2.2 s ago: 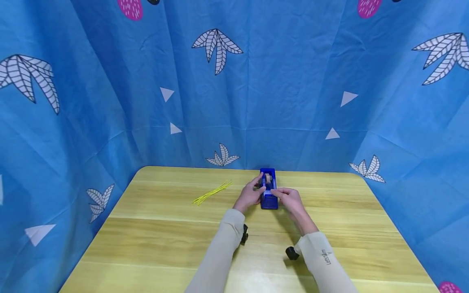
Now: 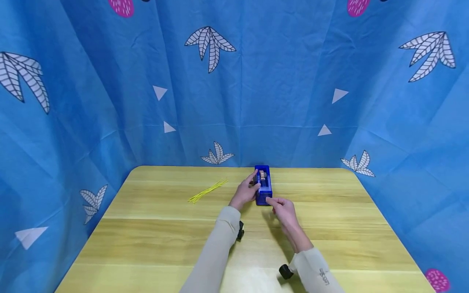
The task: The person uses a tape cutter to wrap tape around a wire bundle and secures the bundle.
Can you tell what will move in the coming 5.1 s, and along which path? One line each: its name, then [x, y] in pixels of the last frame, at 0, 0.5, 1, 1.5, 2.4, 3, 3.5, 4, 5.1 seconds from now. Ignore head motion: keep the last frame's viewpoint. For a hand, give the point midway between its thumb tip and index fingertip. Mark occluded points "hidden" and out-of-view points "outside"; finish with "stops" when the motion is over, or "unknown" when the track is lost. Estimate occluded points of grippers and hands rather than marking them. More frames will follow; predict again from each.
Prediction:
clear tape strip: [265, 194] [265, 196] [265, 199] [266, 204] [266, 206] [267, 207] [265, 204] [265, 205] [266, 211]
right hand: [267, 199] [267, 205] [267, 209] [268, 213] [268, 220] [268, 221] [267, 216] [266, 217] [267, 228]

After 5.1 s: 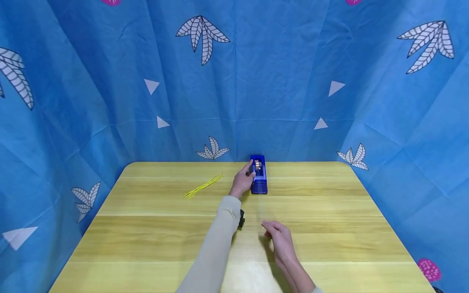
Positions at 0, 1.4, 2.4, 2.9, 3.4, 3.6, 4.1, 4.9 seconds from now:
left hand: [254, 164] [254, 165] [254, 165] [252, 169] [230, 172] [218, 173] [202, 182] [200, 189]

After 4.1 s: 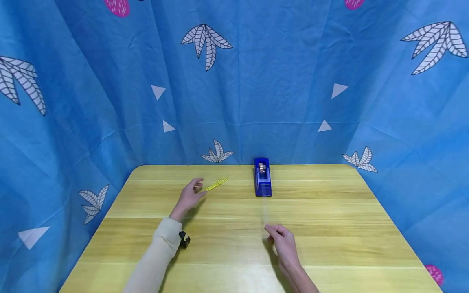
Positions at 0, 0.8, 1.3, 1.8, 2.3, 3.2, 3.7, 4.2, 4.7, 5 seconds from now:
left hand: [207, 185] [204, 192] stops

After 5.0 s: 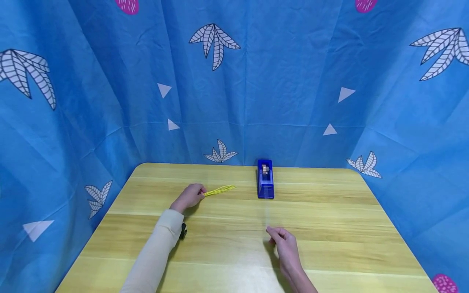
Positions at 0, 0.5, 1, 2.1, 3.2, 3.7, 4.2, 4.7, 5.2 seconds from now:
yellow wire bundle: [214, 191] [215, 191] [219, 192] [231, 202] [245, 209] [255, 215] [264, 219] [270, 221] [273, 221]
left hand: [208, 194] [208, 194] [210, 195] [221, 201] [235, 206] [243, 213] [253, 216] [258, 218] [260, 219]

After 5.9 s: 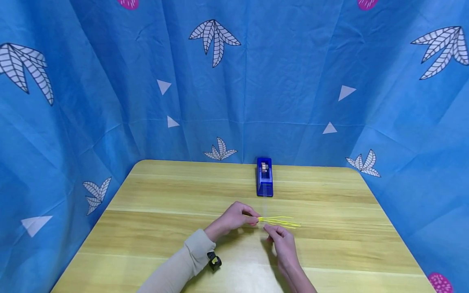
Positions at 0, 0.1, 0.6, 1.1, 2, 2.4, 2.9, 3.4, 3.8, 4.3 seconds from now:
right hand: [265, 226] [265, 226] [265, 227] [266, 225] [268, 223] [271, 226] [280, 196] [268, 216] stops

